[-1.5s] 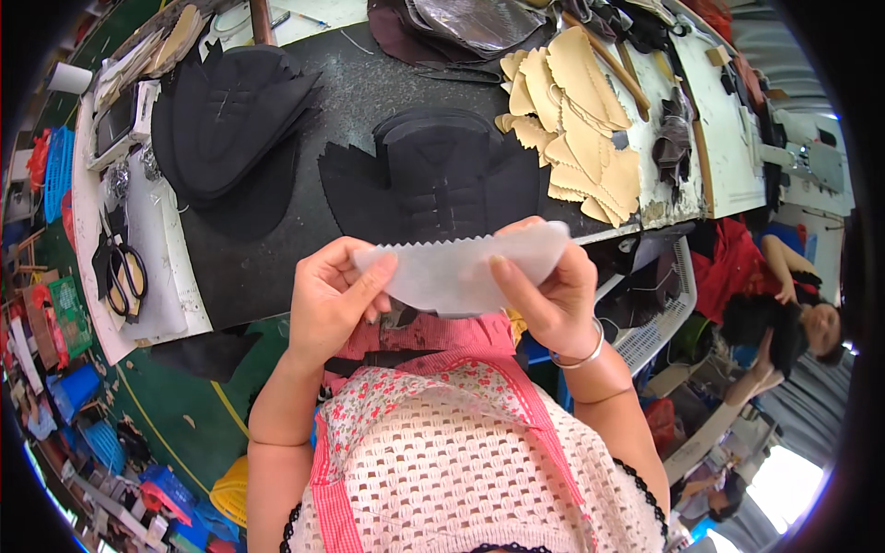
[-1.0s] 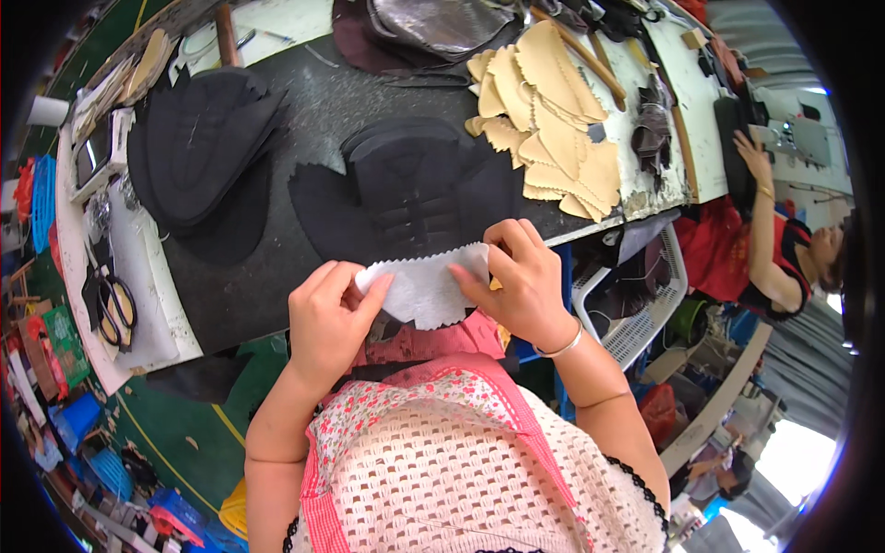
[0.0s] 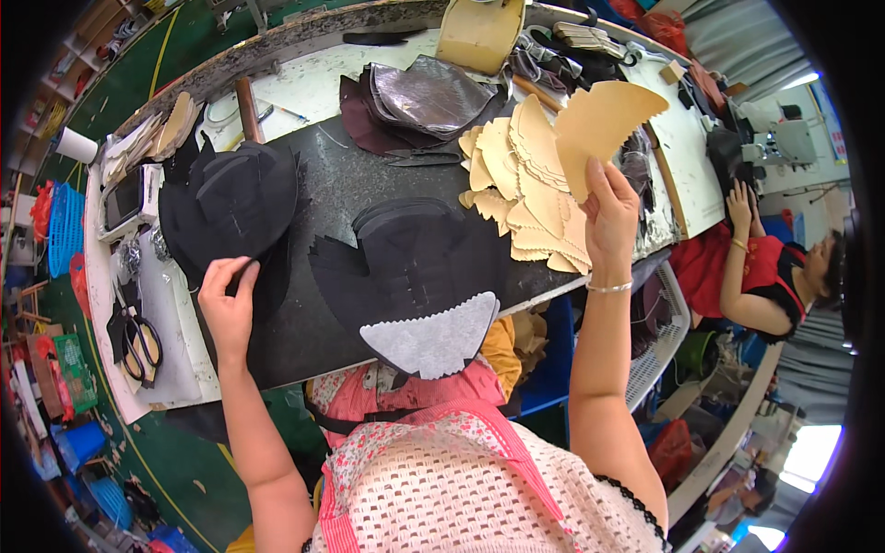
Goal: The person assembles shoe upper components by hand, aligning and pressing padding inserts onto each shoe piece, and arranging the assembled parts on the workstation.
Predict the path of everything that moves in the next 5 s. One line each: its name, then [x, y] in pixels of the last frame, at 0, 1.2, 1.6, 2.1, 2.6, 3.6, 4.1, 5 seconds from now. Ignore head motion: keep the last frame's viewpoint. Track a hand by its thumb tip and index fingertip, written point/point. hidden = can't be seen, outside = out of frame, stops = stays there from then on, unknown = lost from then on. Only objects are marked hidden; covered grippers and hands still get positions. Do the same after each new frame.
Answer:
white serrated padding insert: [600, 127] [410, 249] [482, 205] [505, 281] [454, 353] [421, 338] [418, 342] hidden
white serrated padding insert: hidden hidden hidden hidden [545, 145] [545, 145] [545, 131] [376, 263]
black fabric shoe upper: [232, 207] [408, 272] [408, 272] [408, 272] [408, 272] [408, 272] [408, 272] hidden
black fabric shoe upper: hidden [233, 212] [233, 212] [233, 212] [233, 212] [233, 212] [228, 211] [406, 275]
left hand: [248, 269]/[240, 259] [406, 261]/[383, 239] [484, 342]/[468, 309] [417, 320]/[440, 314] [397, 363]/[414, 364] [371, 333]/[335, 340] [238, 273]/[237, 261] [378, 301]/[363, 262]
right hand: [595, 164]/[584, 162] [495, 287]/[497, 304] [507, 254]/[497, 237] [585, 272]/[562, 238] [514, 358]/[537, 328] [516, 224]/[543, 230] [545, 157]/[566, 149] [452, 326]/[439, 330]

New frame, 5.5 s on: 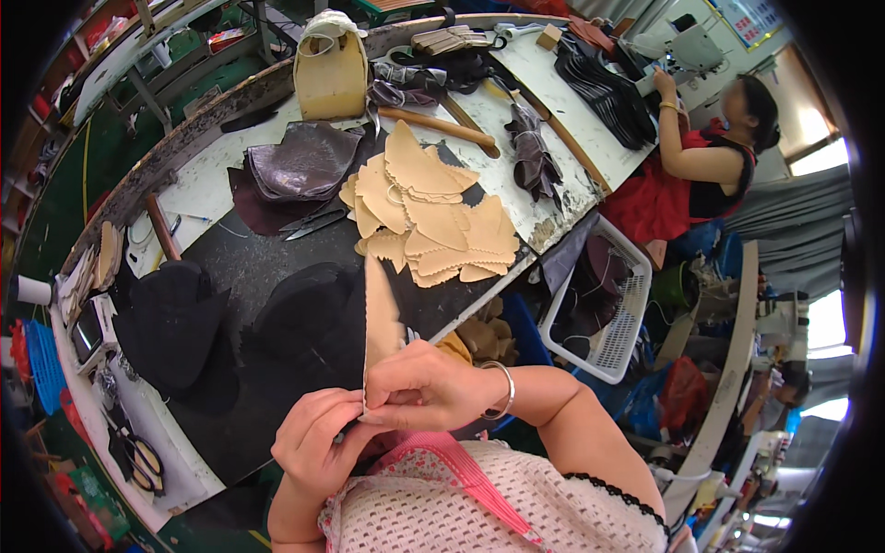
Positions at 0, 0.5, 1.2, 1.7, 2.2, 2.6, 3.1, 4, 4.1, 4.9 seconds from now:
white serrated padding insert: [379, 325] [360, 405] [402, 383] [371, 389] [373, 385] [367, 386] [367, 386] hidden hidden hidden
white serrated padding insert: hidden hidden hidden [410, 166] [410, 166] [411, 154] [455, 132] [419, 169] [416, 187] [366, 302]
black fabric shoe upper: [170, 332] [170, 332] [170, 332] [170, 332] [170, 332] [174, 320] [314, 345] [281, 345] stops
left hand: [385, 419]/[356, 403] [273, 416]/[296, 414] [364, 446]/[346, 397] [319, 396]/[312, 404] [321, 397]/[296, 407] [200, 381]/[181, 366] [350, 407]/[351, 388] [393, 366]/[374, 333] [379, 334]/[339, 291] [374, 392]/[354, 380]
right hand: [369, 419]/[389, 409] [418, 299]/[427, 314] [402, 397]/[395, 383] [375, 374]/[377, 363] [406, 258]/[434, 247] [417, 195]/[437, 176] [463, 151]/[467, 145] [438, 188]/[441, 183] [440, 195]/[439, 190] [373, 389]/[389, 388]

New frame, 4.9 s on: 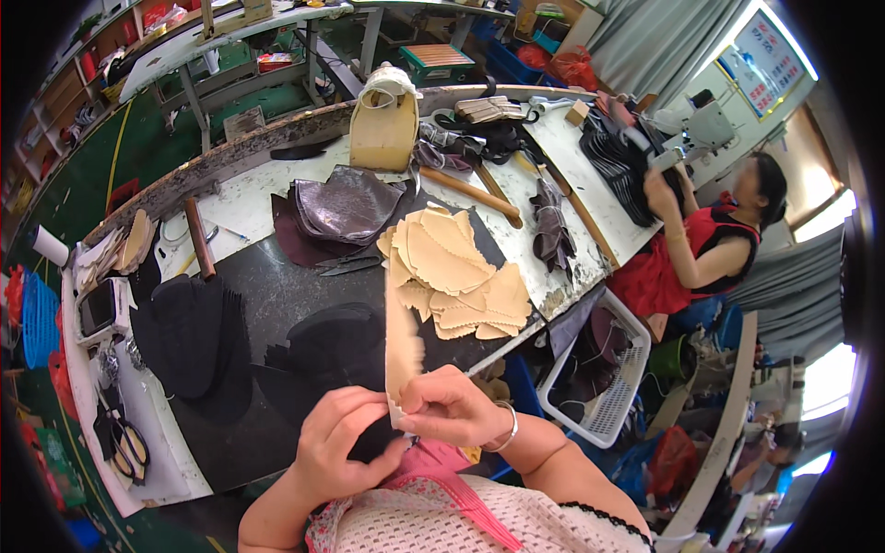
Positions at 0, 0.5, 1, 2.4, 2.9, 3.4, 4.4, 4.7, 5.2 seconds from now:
white serrated padding insert: [400, 346] [382, 372] [365, 461] [376, 424] [358, 429] hidden hidden hidden hidden
white serrated padding insert: hidden hidden [441, 252] [441, 252] [441, 242] [440, 245] [434, 255] [439, 276] [398, 348]
black fabric shoe upper: [181, 339] [181, 339] [181, 339] [181, 339] [185, 333] [359, 369] [353, 378] stops
left hand: [398, 425]/[385, 410] [386, 448]/[374, 433] [293, 430]/[310, 438] [329, 427]/[303, 443] [210, 383]/[191, 367] [379, 446]/[378, 416] [354, 356]/[307, 323] [385, 359]/[347, 318] [415, 425]/[408, 409]
right hand: [399, 421]/[412, 423] [417, 441]/[427, 443] [473, 379]/[485, 376] [428, 315]/[451, 302] [438, 285]/[453, 255] [454, 264]/[464, 252] [468, 316]/[470, 328] [453, 330]/[458, 339] [444, 397]/[429, 391]

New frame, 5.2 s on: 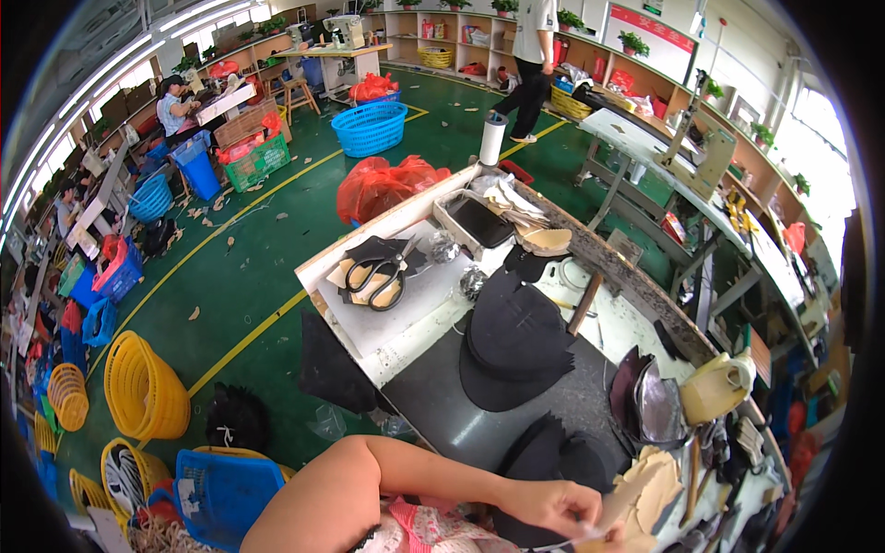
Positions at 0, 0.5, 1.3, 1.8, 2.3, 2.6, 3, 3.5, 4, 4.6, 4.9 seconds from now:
white serrated padding insert: [625, 500] [558, 513] [524, 507] [528, 514] [526, 513] [526, 513] hidden hidden hidden hidden hidden
white serrated padding insert: hidden hidden [663, 486] [663, 486] [661, 487] [685, 495] [655, 509] [598, 464] [636, 510] [539, 543] [569, 523]
black fabric shoe upper: [516, 326] [516, 326] [516, 326] [516, 326] [515, 323] [522, 333] [560, 487] [564, 476] stops
left hand: [574, 538]/[581, 529] [546, 465]/[543, 476] [516, 479]/[510, 474] [518, 487]/[515, 470] [504, 371]/[509, 342] [510, 377]/[524, 364] [517, 546]/[555, 517] [570, 480]/[577, 462] [562, 550]/[586, 533] [548, 492]/[537, 505] [545, 514]/[537, 520]
right hand: [591, 545]/[595, 534] [604, 548]/outside [541, 522]/[549, 525] [621, 509]/[630, 522] [643, 498]/[660, 497] [680, 501]/[677, 495] [639, 515]/[667, 494] [580, 522]/[569, 523] [578, 537]/[580, 527] outside outside

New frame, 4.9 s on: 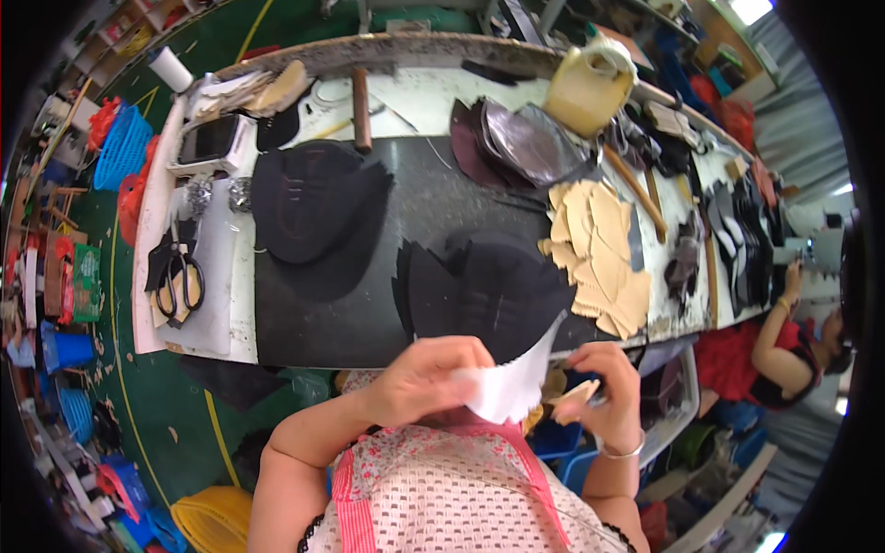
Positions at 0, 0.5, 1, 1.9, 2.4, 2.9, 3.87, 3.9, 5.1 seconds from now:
white serrated padding insert: [512, 383] [485, 359] [476, 364] [516, 369] hidden hidden hidden hidden hidden
white serrated padding insert: hidden hidden hidden [618, 210] [528, 285] [509, 276] [538, 303] [530, 298] [513, 356]
black fabric shoe upper: [310, 202] [310, 202] [310, 202] [449, 295] [479, 302] stops
left hand: [474, 392]/[475, 398] [443, 344]/[430, 349] [435, 348]/[408, 351] [441, 371]/[457, 347] [516, 315]/[515, 296] [500, 305]/[487, 281] [510, 378]/[520, 363] [510, 374]/[517, 361] [449, 354]/[441, 336]
right hand: [549, 414]/[575, 377] [521, 358]/[528, 357] [540, 333]/[569, 329] [631, 244]/[639, 248] [578, 303]/[569, 287] [558, 346]/[545, 346] [523, 390]/[542, 390] [524, 391]/[543, 390] [540, 362]/[547, 362]

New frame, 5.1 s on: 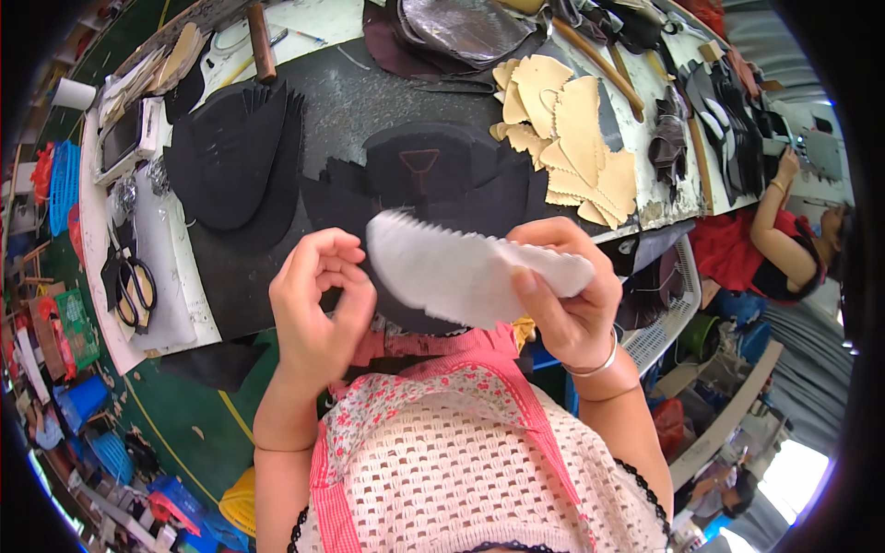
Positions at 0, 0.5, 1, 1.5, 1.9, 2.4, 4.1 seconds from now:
white serrated padding insert: [463, 274] [417, 289] [429, 285] [445, 286] [445, 286] hidden hidden
white serrated padding insert: [581, 127] [581, 127] [581, 127] [586, 117] [643, 119] [486, 216] [447, 258]
black fabric shoe upper: [228, 159] [228, 159] [228, 159] [228, 159] [263, 149] [420, 208] [420, 208]
left hand: [386, 285]/[372, 264] [380, 277]/[364, 285] [451, 352]/[458, 301] [279, 217]/[246, 188] [302, 232]/[291, 190] [494, 253]/[486, 219] [338, 234]/[363, 220]
right hand: [505, 274]/[514, 272] [470, 271]/[494, 278] [491, 264]/[509, 268] [589, 141]/[603, 137] [651, 136]/[643, 126] [546, 181]/[536, 141] [595, 221]/[595, 206]

